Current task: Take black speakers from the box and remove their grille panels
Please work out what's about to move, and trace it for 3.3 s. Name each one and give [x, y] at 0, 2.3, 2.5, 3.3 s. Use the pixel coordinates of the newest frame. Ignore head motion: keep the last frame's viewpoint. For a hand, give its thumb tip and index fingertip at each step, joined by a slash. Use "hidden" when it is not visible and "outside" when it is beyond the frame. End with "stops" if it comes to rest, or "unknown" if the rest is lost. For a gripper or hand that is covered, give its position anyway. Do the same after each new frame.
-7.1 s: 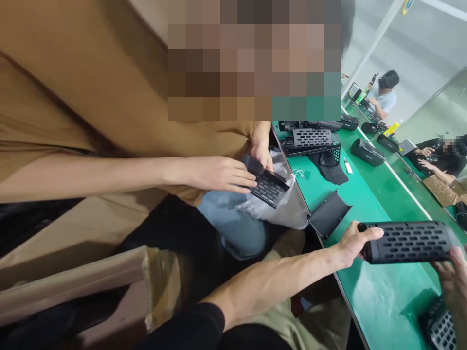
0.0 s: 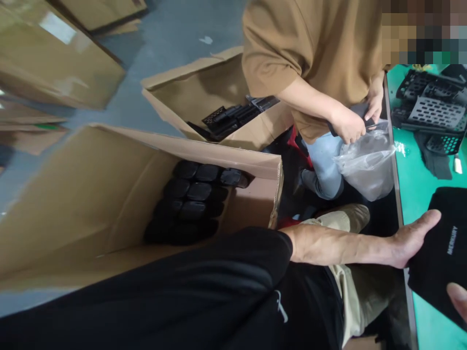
black speaker: [441, 251] outside outside outside
left hand: [429, 215]/[447, 231] outside outside outside

